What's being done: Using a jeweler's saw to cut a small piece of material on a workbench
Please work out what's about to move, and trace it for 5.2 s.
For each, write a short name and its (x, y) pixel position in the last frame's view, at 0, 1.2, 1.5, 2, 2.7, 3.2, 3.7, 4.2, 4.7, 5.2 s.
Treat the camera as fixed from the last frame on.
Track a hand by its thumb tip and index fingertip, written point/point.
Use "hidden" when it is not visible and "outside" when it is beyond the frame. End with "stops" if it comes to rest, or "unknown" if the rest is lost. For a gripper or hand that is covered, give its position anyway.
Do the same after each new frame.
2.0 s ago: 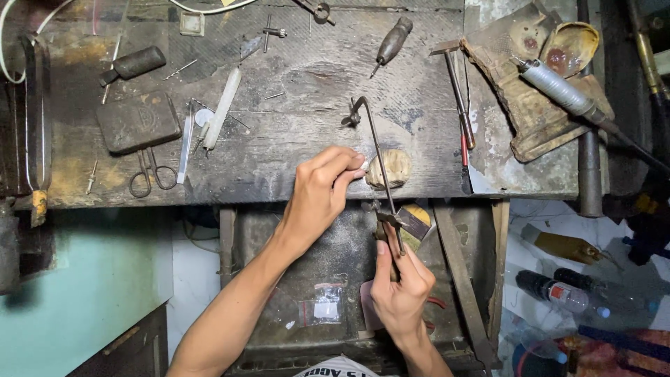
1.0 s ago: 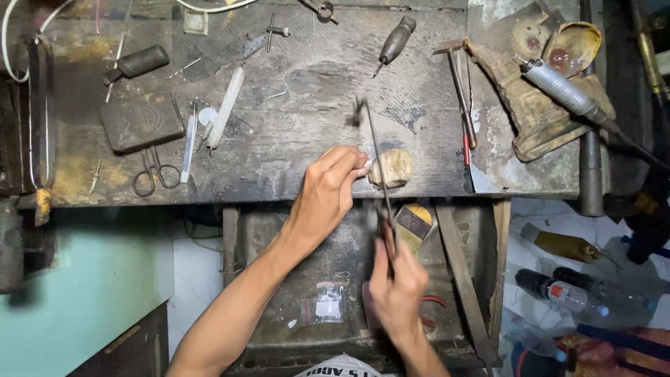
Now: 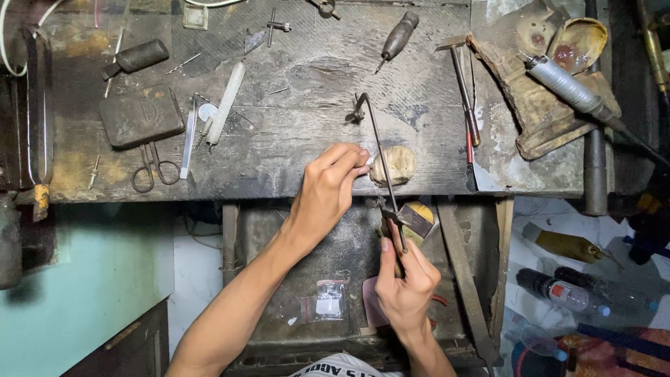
jeweler's saw: (389, 186) (365, 177) (374, 200) (382, 190) (381, 194) (381, 187) stops
left hand: (360, 163)/(365, 162) (354, 164)/(363, 166) (356, 167)/(359, 169) (366, 165)/(367, 164) (358, 164)/(361, 169) (359, 163)/(360, 174) (355, 163)/(359, 174) (364, 163)/(367, 165) stops
right hand: (387, 244)/(389, 224) (380, 233)/(385, 209) (396, 262)/(396, 237) (393, 247)/(396, 224) (395, 256)/(395, 231) (391, 245)/(395, 217) (390, 244)/(394, 218) (396, 247)/(399, 228) (389, 244)/(394, 225) (392, 255)/(396, 227)

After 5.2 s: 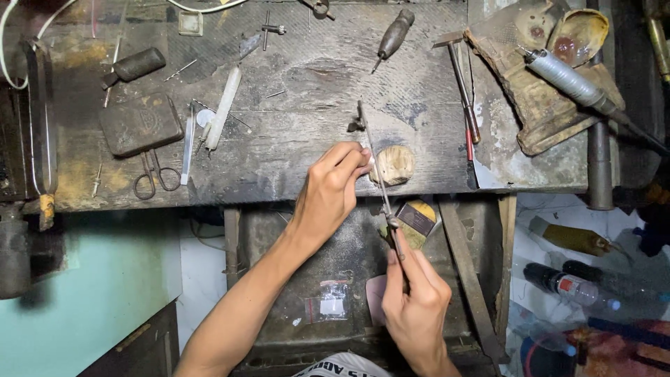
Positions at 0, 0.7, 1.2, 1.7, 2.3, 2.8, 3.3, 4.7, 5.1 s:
jeweler's saw: (382, 188) (381, 190) (437, 180) (450, 171) (446, 174) (446, 174) (446, 174) (431, 207) (445, 194)
small silver ring: (371, 160) (370, 161) (371, 165) (360, 167) (348, 170) (348, 170) (348, 170) (348, 170) (361, 164)
white wax candle stick: (223, 108) (223, 108) (223, 108) (223, 108) (223, 108) (223, 108) (223, 108) (267, 143) (278, 149)
left hand: (360, 162)/(362, 168) (357, 162)/(363, 168) (367, 168)/(369, 163) (339, 181)/(358, 168) (381, 324)/(374, 320) (367, 297)/(329, 303) (244, 152)/(228, 138) (272, 162)/(262, 140) (364, 168)/(366, 160)
right hand: (393, 256)/(396, 228) (386, 253)/(388, 240) (447, 229)/(468, 211) (463, 221)/(475, 198) (357, 324)/(337, 295) (406, 280)/(426, 263) (460, 228)/(490, 205) (411, 271)/(426, 247) (424, 264)/(442, 240)

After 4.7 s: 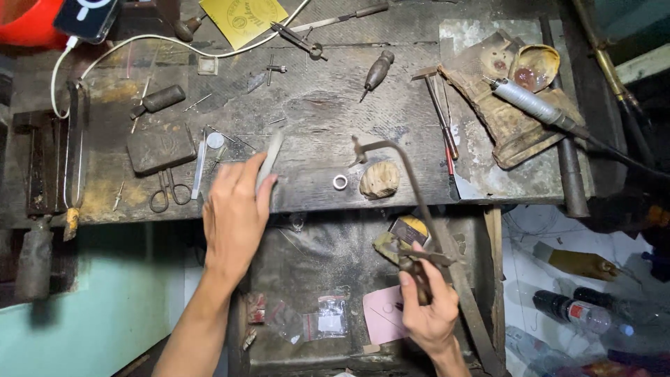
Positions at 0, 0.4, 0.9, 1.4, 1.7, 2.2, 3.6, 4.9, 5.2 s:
jeweler's saw: (419, 218) (431, 206) (440, 203) (425, 175) stops
small silver ring: (340, 182) (351, 178) (354, 172) stops
left hand: (273, 176)/(264, 157) (353, 179)/(355, 172) (355, 178)/(350, 162) (359, 199)/(363, 185) (388, 243)/(389, 234) (383, 246)/(414, 248) (375, 221)/(405, 222) (381, 246)/(404, 247) (355, 219)/(367, 200)
right hand: (403, 278)/(416, 254) (415, 271)/(430, 248) (426, 260)/(429, 248) (445, 224)/(454, 205) (474, 151)/(504, 125) outside (462, 27)/(481, 26) (508, 41)/(501, 30) (452, 235)/(470, 196)

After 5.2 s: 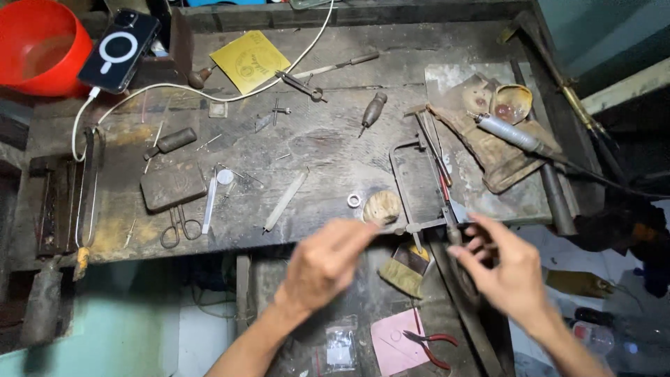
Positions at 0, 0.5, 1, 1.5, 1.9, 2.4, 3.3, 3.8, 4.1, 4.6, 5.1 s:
jeweler's saw: (424, 204) (432, 204) (406, 272) (403, 275) (430, 268) (449, 261) (450, 242) stops
white wax candle stick: (286, 200) (290, 192) (373, 289) (352, 265) (257, 165) (235, 158) stops
left hand: (365, 240)/(375, 221) (290, 201)/(283, 191) (371, 284)/(382, 268) (348, 261)/(360, 248) (261, 174)/(249, 147) (357, 215)/(359, 196) (360, 206)/(361, 192) (357, 206)/(355, 183) (355, 206)/(354, 192) (351, 200)/(354, 189) (360, 209)/(356, 207)
right hand: (454, 252)/(467, 214) (468, 254)/(473, 222) (406, 325)/(402, 300) (405, 329)/(404, 304) (423, 316)/(426, 295) (435, 310)/(440, 287) (429, 288)/(438, 268) stops

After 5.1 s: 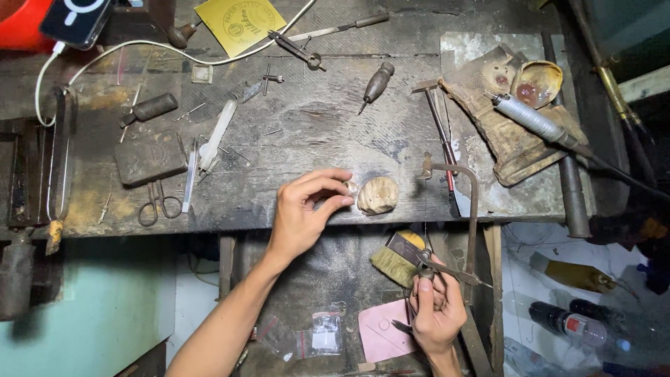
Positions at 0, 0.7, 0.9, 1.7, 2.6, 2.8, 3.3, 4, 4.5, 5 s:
jeweler's saw: (452, 232) (452, 231) (453, 231) (453, 231) (367, 227) (395, 213) (383, 213) (374, 226) (375, 224) (366, 194)
left hand: (352, 199)/(348, 197) (350, 201)/(350, 182) (350, 201)/(349, 183) (357, 196)/(345, 194) (354, 195)/(351, 183) (353, 197)/(353, 190) (349, 194)/(350, 190) (347, 191)/(348, 194) (346, 190)/(346, 197) (345, 190)/(345, 199)
right hand: (425, 281)/(436, 260) (426, 280)/(437, 258) (425, 279)/(437, 258) (426, 280)/(437, 258) (382, 287)/(397, 250) (381, 283)/(387, 255) (379, 269)/(383, 248) (374, 288)/(377, 275) (376, 284)/(379, 270) (366, 248)/(364, 237)

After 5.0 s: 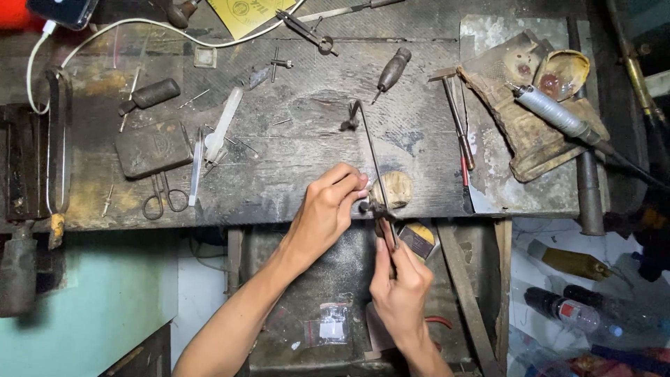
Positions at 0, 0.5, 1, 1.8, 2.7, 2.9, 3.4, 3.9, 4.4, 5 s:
jeweler's saw: (381, 188) (385, 214) (388, 206) (398, 211) (381, 211) (377, 198) (387, 222) (377, 192) (387, 222) (385, 209)
right hand: (381, 244)/(378, 232) (386, 278)/(391, 254) (384, 266)/(390, 244) (396, 278)/(400, 255) (387, 273)/(392, 250) (384, 260)/(386, 236) (395, 285)/(398, 261) (383, 249)/(385, 223) (393, 286)/(394, 264) (390, 270)/(395, 248)

